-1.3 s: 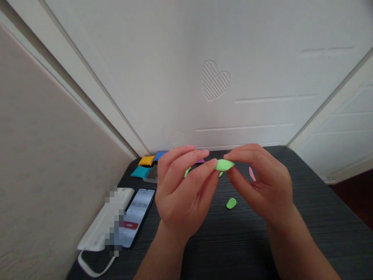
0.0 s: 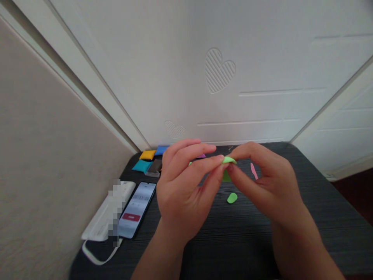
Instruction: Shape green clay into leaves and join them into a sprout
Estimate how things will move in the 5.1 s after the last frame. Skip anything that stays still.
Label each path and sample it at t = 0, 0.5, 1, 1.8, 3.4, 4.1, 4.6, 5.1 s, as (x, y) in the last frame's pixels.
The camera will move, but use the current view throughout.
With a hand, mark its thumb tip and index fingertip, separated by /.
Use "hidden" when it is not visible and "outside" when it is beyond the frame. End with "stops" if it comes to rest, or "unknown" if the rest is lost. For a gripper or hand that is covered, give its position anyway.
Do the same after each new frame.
green clay two-leaf sprout: (228, 166) (226, 167) (230, 164) (227, 160) (230, 167) (230, 173) (231, 176) (233, 172)
left hand: (220, 167)/(223, 160) (220, 167)/(223, 158) (221, 169)/(227, 160) (217, 163)/(218, 156) (222, 170)/(226, 158) (223, 174)/(229, 164) (223, 179)/(225, 166) (223, 175)/(225, 163)
right hand: (232, 169)/(229, 165) (232, 170)/(228, 166) (237, 167)/(230, 160) (244, 165)/(238, 156) (242, 173)/(244, 162) (242, 175)/(242, 165) (242, 175)/(244, 166) (245, 176)/(249, 163)

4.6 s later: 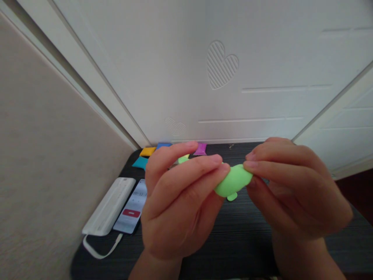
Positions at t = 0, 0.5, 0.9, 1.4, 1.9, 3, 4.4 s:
green clay two-leaf sprout: (234, 180) (236, 176) (230, 163) (226, 165) (228, 170) (231, 166) (229, 159)
left hand: (225, 182)/(227, 169) (225, 177)/(227, 165) (216, 166)/(220, 155) (215, 166)/(219, 154) (215, 171)/(222, 165) (216, 170)/(224, 161) (208, 165)/(212, 153)
right hand: (245, 179)/(248, 170) (249, 179)/(255, 167) (243, 167)/(240, 159) (237, 169)/(233, 156) (239, 177)/(235, 161) (235, 173)/(231, 156) (251, 170)/(245, 152)

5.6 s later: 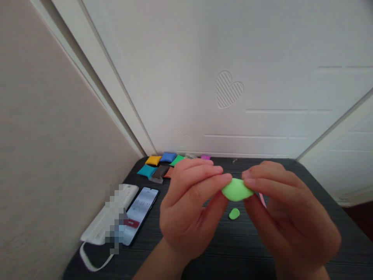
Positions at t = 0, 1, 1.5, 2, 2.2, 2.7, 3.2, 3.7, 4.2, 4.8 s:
green clay two-leaf sprout: (237, 190) (250, 211) (252, 216) (245, 219) (230, 181) (229, 169) (231, 166) (231, 186) stops
right hand: (249, 193)/(247, 183) (264, 214)/(261, 229) (265, 235)/(265, 236) (255, 207)/(257, 211) (240, 191)/(241, 183) (235, 177)/(228, 162) (243, 171)/(245, 158) (241, 187)/(243, 177) (243, 187)/(250, 181) (242, 186)/(245, 183)

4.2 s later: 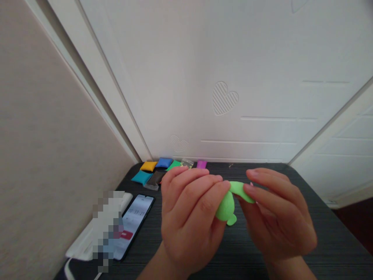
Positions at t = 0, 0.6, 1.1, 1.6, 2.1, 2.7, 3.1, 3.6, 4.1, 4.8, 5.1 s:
green clay two-leaf sprout: (231, 196) (230, 194) (231, 192) (226, 184) (214, 191) (215, 198) stops
left hand: (223, 198)/(231, 187) (222, 195)/(231, 185) (221, 195)/(231, 185) (220, 186)/(227, 176) (169, 171)/(178, 154) (142, 159)/(154, 155) (143, 168)/(175, 179) (209, 228)/outside (191, 219)/(250, 245) (196, 206)/(244, 224) (199, 205)/(248, 227)
right hand: (242, 193)/(248, 188) (240, 192)/(244, 189) (242, 189)/(245, 184) (237, 184)/(235, 175) (222, 187)/(226, 194) (218, 193)/(222, 196) (217, 173)/(216, 183) unknown

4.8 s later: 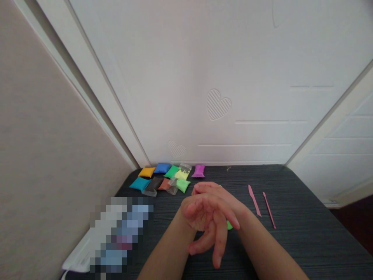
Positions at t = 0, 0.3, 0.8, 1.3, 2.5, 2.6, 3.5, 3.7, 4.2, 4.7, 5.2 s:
green clay leaf: (218, 189) (218, 189) (218, 189) (218, 187) (225, 182) (224, 183) (225, 179) (225, 181) (228, 183) stops
left hand: (192, 210)/(237, 226) (194, 210)/(240, 229) (212, 180)/(218, 178) (213, 199)/(207, 195) (214, 198)/(211, 196) (213, 197)/(211, 196) (215, 199)/(212, 198) (216, 200)/(213, 198) (216, 201)/(213, 199) (217, 204)/(214, 199) (216, 205)/(214, 200)
right hand: (198, 190)/(196, 199) (199, 188)/(200, 201) (222, 171)/(222, 177) (220, 187)/(221, 186) (227, 180)/(225, 179) (227, 182)/(225, 181) (227, 180)/(226, 179) stops

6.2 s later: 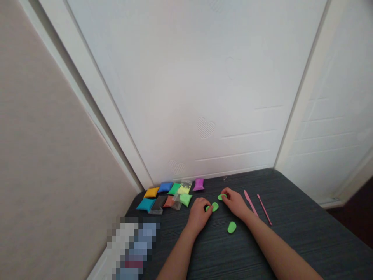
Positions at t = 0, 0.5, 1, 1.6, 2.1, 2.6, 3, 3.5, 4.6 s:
green clay leaf: (221, 197) (223, 202) (216, 211) (215, 214) stops
left hand: (212, 208)/(211, 210) (208, 204)/(210, 202) (214, 214)/(215, 211) (211, 216)/(212, 214) stops
right hand: (224, 197)/(223, 197) (226, 201)/(224, 200) (220, 213)/(217, 212) (219, 217)/(217, 214) (219, 217)/(216, 215) (220, 216)/(217, 215) (220, 216)/(217, 215) (220, 216)/(216, 214) (222, 215)/(219, 211)

